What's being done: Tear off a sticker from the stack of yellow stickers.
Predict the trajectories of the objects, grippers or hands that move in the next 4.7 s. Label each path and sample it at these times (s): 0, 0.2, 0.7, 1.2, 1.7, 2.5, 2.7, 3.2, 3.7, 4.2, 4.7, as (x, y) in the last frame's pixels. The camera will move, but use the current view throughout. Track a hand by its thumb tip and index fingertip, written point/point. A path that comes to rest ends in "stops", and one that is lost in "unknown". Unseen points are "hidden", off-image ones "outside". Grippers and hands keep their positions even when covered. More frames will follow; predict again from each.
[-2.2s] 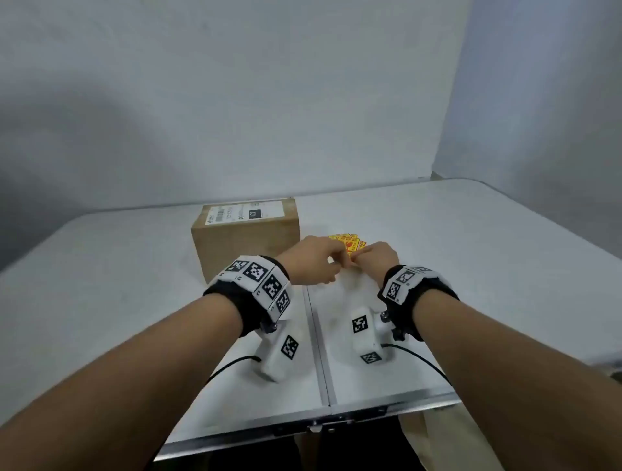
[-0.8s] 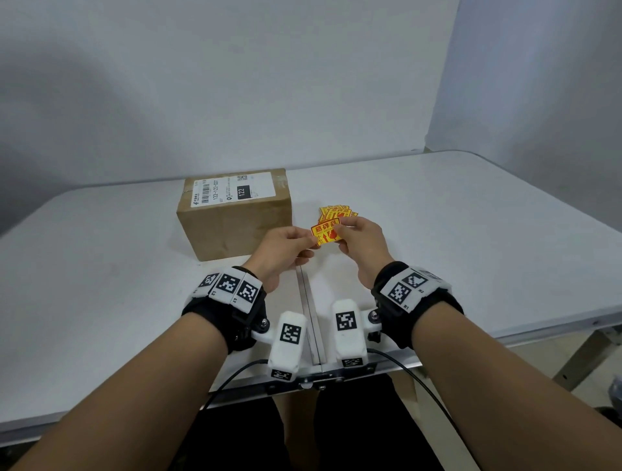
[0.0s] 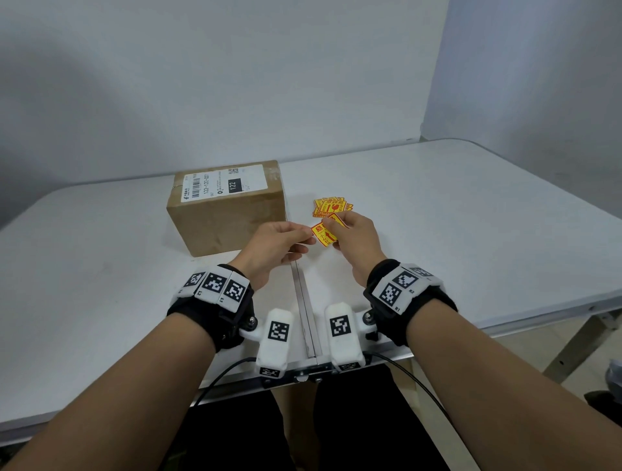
yellow sticker with red print: (327, 231) (326, 231) (320, 229) (310, 224) (306, 223) hidden hidden hidden hidden hidden (306, 219)
left hand: (310, 228)/(315, 232) (310, 228)/(315, 231) (306, 228)/(311, 229) (302, 219)/(304, 221) (302, 217)/(305, 223) (305, 212)/(304, 219) (304, 215)/(303, 221) (304, 214)/(305, 219) (302, 214)/(303, 221) (308, 207)/(310, 217) (300, 219)/(308, 225)
right hand: (325, 216)/(323, 221) (322, 216)/(321, 219) (322, 219)/(327, 212) (312, 220)/(308, 220) (311, 217)/(306, 222) (310, 215)/(307, 217) (311, 216)/(308, 221) (314, 217)/(309, 223) (313, 217)/(306, 220) (311, 215)/(309, 215) (328, 206)/(323, 200)

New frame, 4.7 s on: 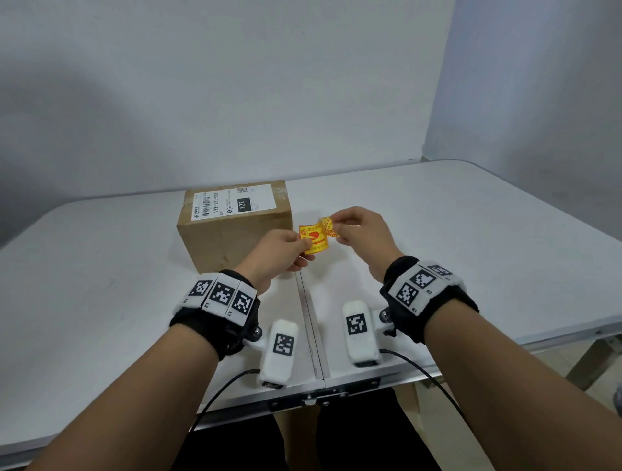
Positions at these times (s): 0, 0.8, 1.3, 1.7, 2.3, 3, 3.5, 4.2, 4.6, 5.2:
yellow sticker with red print: (314, 238) (323, 235) (314, 236) (315, 237) (327, 235) (329, 241) (330, 240) hidden hidden (317, 253)
left hand: (308, 238)/(316, 244) (313, 235)/(321, 238) (320, 244)/(328, 232) (320, 244)/(329, 231) (327, 236)/(330, 236) (321, 236)/(329, 237) (330, 238)/(328, 240) (328, 235)/(326, 239) (327, 234)/(325, 238) (327, 236)/(323, 245)
right hand: (335, 226)/(331, 220) (337, 238)/(338, 228) (334, 242)/(329, 243) (333, 246)/(328, 248) (331, 240)/(327, 243) (332, 241)/(326, 245) (333, 242)/(328, 245) (332, 239)/(328, 244) (333, 241)/(330, 245) (328, 227)/(326, 241)

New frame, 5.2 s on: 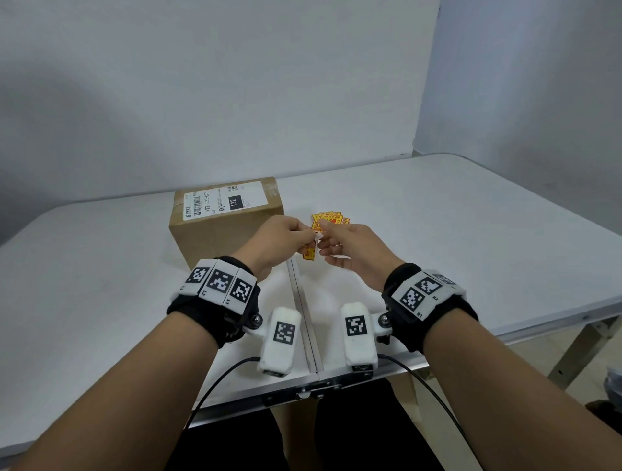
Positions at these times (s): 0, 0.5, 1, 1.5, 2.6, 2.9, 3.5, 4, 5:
yellow sticker with red print: (309, 249) (312, 247) (316, 242) (316, 241) (319, 241) (324, 233) (324, 233) (319, 243) (314, 240)
left hand: (318, 232)/(315, 241) (308, 234)/(310, 242) (319, 236)/(318, 241) (312, 235)/(311, 242) (313, 231)/(314, 239) (320, 222)/(321, 245) (323, 240)/(318, 245) (311, 248)/(310, 251) (311, 226)/(312, 233)
right hand: (319, 223)/(318, 237) (319, 236)/(318, 243) (321, 233)/(319, 239) (322, 238)/(327, 244) (319, 244)/(314, 245) (325, 235)/(322, 235) (322, 233)/(319, 240) (319, 244)/(319, 248) (326, 230)/(322, 238)

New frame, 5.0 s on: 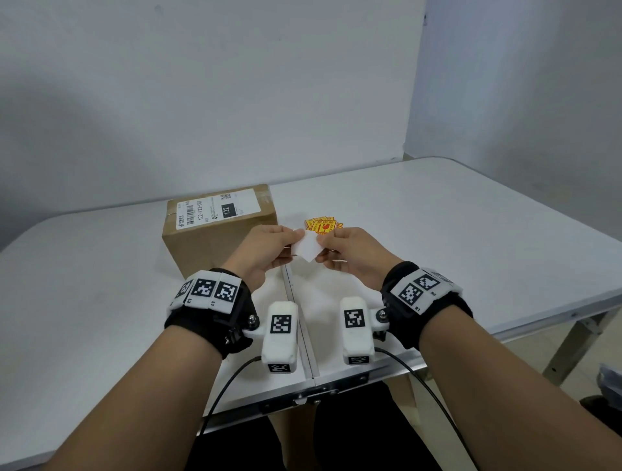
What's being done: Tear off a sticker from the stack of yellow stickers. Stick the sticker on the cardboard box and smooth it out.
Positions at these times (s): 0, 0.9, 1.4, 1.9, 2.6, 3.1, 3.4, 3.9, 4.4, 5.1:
yellow sticker with red print: (307, 246) (286, 213) (270, 199) (290, 197) (276, 217) (239, 222) (227, 230) stops
white sticker backing paper: hidden (308, 224) (325, 249) hidden hidden hidden hidden hidden hidden hidden
left hand: (304, 231)/(305, 239) (279, 203)/(282, 209) (267, 182)/(265, 198) (294, 194)/(290, 203) (273, 223)/(264, 219) (195, 207)/(202, 203) (200, 224)/(209, 216) (200, 220)/(209, 210) stops
right hand: (319, 236)/(314, 243) (321, 219)/(322, 229) (335, 240)/(345, 239) (307, 197)/(305, 204) (276, 205)/(274, 206) (252, 215)/(244, 203) (243, 227)/(231, 213) (228, 220)/(229, 220) (229, 218)/(231, 218) (235, 219)/(234, 221)

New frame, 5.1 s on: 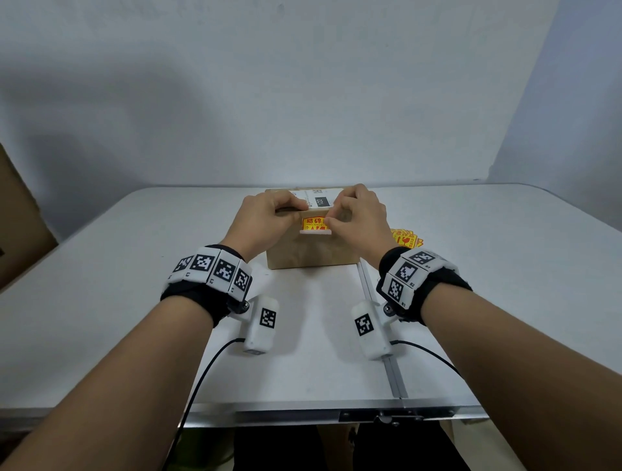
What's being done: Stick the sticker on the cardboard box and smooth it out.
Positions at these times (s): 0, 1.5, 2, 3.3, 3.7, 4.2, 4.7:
left hand: (298, 212)/(305, 204) (302, 221)/(310, 212) (307, 220)/(311, 213) (313, 220)/(317, 205) (307, 219)/(315, 206) (317, 228)/(314, 201) (313, 238)/(313, 200)
right hand: (328, 218)/(326, 219) (329, 218)/(330, 221) (312, 222)/(324, 200) (327, 219)/(329, 206) (329, 229)/(330, 204) (339, 228)/(330, 206) (330, 224)/(330, 202)

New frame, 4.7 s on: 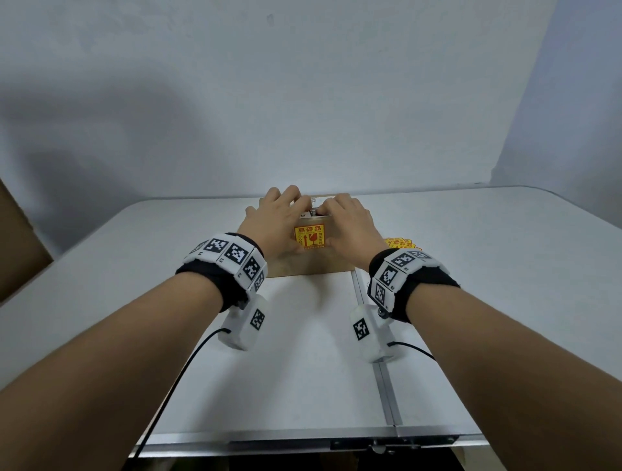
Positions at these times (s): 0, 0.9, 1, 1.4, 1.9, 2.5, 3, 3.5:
brown cardboard box: (308, 239) (308, 239) (308, 239) (308, 239) (308, 239) (305, 213) (305, 211) (306, 203)
yellow sticker with red print: (310, 236) (310, 235) (310, 235) (310, 235) (310, 235) (305, 196) (304, 183) (305, 176)
left hand: (305, 251)/(304, 212) (296, 221)/(306, 210) (296, 221)/(305, 210) (294, 219)/(303, 211) (299, 228)/(303, 210) (297, 188)/(301, 181) (314, 201)/(303, 182) (319, 207)/(324, 185)
right hand: (322, 236)/(321, 214) (320, 237)/(320, 215) (318, 230)/(320, 214) (328, 206)/(320, 214) (324, 235)/(320, 208) (317, 204)/(315, 179) (339, 191)/(340, 183) (338, 189)/(340, 183)

